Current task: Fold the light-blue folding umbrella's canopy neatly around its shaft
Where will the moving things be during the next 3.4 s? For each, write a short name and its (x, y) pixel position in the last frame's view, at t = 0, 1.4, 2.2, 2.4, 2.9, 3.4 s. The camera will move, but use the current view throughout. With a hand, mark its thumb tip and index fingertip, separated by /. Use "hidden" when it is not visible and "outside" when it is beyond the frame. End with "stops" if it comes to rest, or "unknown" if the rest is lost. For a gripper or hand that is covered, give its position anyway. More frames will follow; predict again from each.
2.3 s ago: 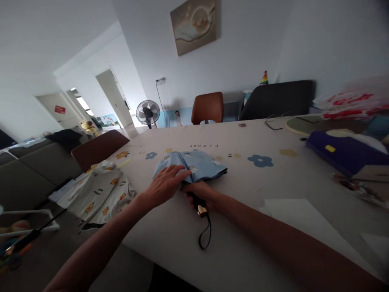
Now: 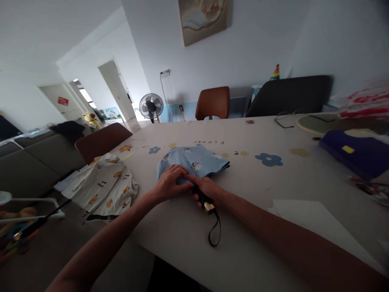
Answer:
left hand: (190, 185)/(186, 179) (157, 154)/(161, 157) (161, 158)/(159, 155) (178, 180)/(178, 168) (187, 181)/(189, 173) (190, 182)/(189, 185)
right hand: (187, 174)/(189, 186) (190, 179)/(194, 187) (193, 179)/(195, 186) (193, 177)/(195, 183) (193, 175)/(195, 182) (194, 173)/(195, 183)

